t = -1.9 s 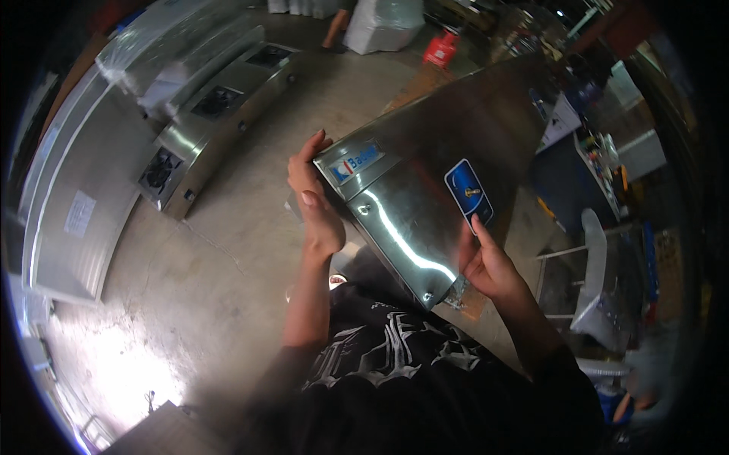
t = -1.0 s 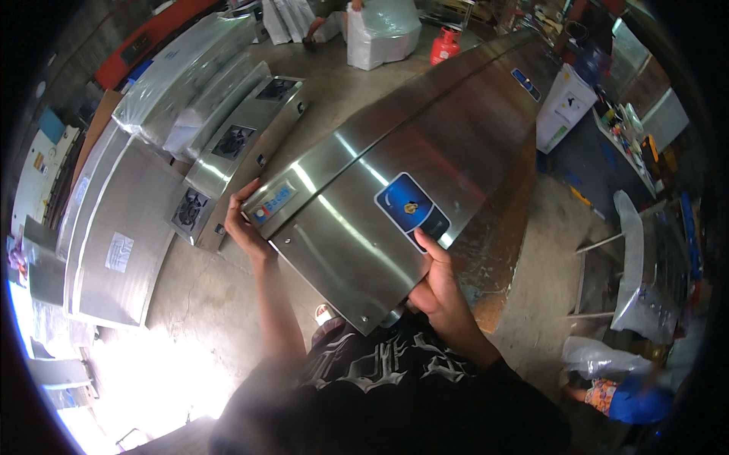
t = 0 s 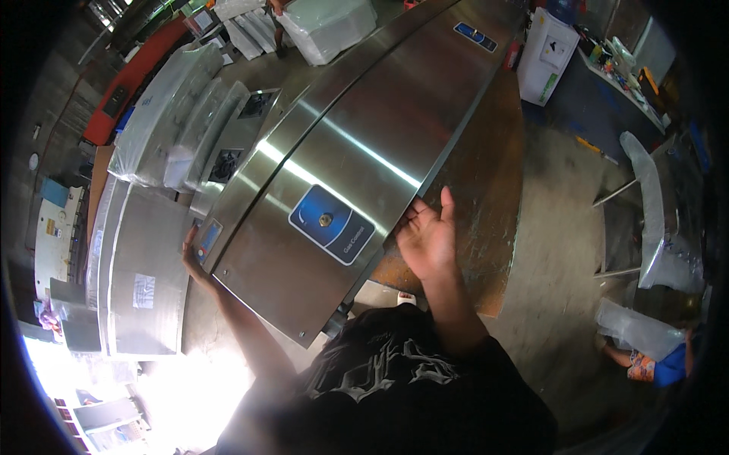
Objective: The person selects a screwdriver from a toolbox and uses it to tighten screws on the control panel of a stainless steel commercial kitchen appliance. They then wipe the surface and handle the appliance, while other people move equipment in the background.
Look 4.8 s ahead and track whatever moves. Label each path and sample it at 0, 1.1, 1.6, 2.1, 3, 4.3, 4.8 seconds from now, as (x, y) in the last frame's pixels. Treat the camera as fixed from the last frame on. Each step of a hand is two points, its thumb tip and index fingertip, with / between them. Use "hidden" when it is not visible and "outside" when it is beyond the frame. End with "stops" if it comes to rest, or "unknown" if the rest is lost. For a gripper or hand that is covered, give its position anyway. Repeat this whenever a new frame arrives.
long stainless steel gas stove with blue labels: (359, 159) (422, 179) (433, 161) (407, 129) (372, 127) (346, 121) (341, 115)
left hand: (184, 248)/(194, 225) (214, 236)/(215, 217) (215, 237)/(215, 217) (208, 224)/(216, 208) (203, 222)/(216, 203) (201, 225)/(213, 202) (199, 225)/(211, 201)
right hand: (450, 191)/(401, 189) (283, 337)/(280, 317) (287, 346)/(279, 327) (297, 325)/(274, 310) (320, 324)/(284, 317) (311, 333)/(273, 307) (317, 329)/(277, 301)

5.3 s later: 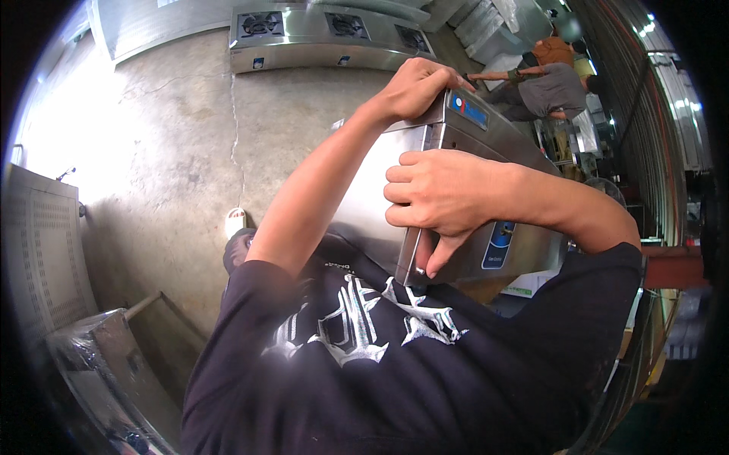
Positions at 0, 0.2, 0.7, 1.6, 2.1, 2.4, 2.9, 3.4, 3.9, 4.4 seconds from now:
long stainless steel gas stove with blue labels: (484, 154) (485, 148) (495, 163) (520, 179) (507, 210) (508, 189) stops
left hand: (451, 79)/(466, 87) (451, 79)/(466, 88) (388, 94)/(392, 87) (427, 133)/(411, 130) (426, 142)/(409, 140) (384, 119)/(378, 124) (399, 131)/(377, 127) (401, 136)/(393, 122) (363, 100)/(361, 85) (538, 336)/(547, 313)
right hand: (434, 267)/(415, 213) (435, 262)/(416, 209) (426, 264)/(419, 212) (414, 266)/(392, 210) (480, 279)/(484, 276) (463, 268)/(439, 265) (451, 249)/(429, 241) (449, 257)/(426, 249) (449, 336)/(434, 329) (467, 398)/(461, 394)

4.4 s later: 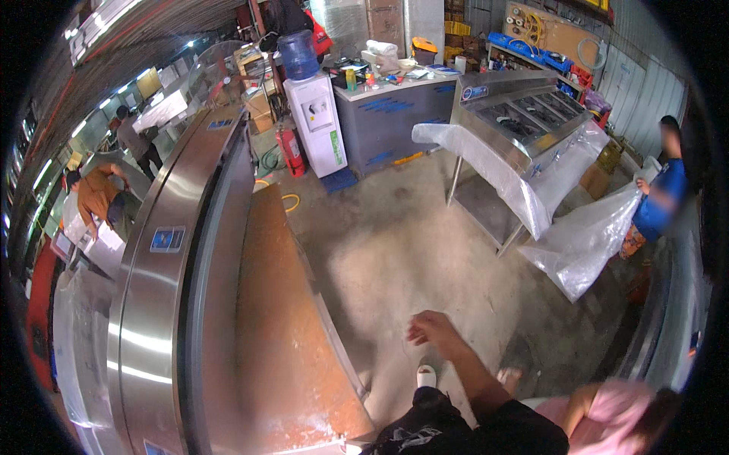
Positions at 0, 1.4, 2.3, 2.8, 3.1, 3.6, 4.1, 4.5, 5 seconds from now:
long stainless steel gas stove with blue labels: (182, 262) (182, 262) (182, 262) (182, 262) (182, 262) (218, 260) (208, 257) (195, 264) (185, 263)
left hand: outside (221, 123)/(218, 129) unknown
right hand: (416, 317)/(412, 323) (292, 110)/(293, 114) (220, 145)/(225, 150) (212, 138)/(216, 147) (205, 134)/(210, 144) (212, 111)/(214, 120) (215, 123)/(216, 128) (218, 120)/(220, 125) (215, 124)/(216, 130)

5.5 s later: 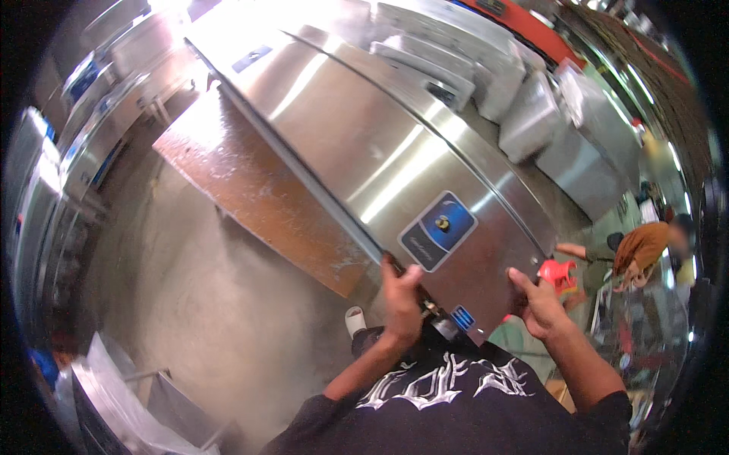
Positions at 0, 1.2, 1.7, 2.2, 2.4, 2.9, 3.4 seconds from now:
long stainless steel gas stove with blue labels: (370, 165) (383, 176) (397, 189) (408, 193) (407, 190) (361, 207) (370, 240)
left hand: (408, 262)/(399, 243) (375, 256)/(394, 239) (379, 290)/(360, 265) (399, 323)/(374, 300) (388, 317)/(371, 298) (362, 363)/(346, 359) (372, 364)/(361, 370)
right hand: (516, 271)/(513, 266) (542, 271)/(511, 271) (528, 256)/(510, 264) (502, 231)/(497, 239) (491, 228)/(485, 230) (442, 231)/(438, 235) (443, 230)/(438, 235)

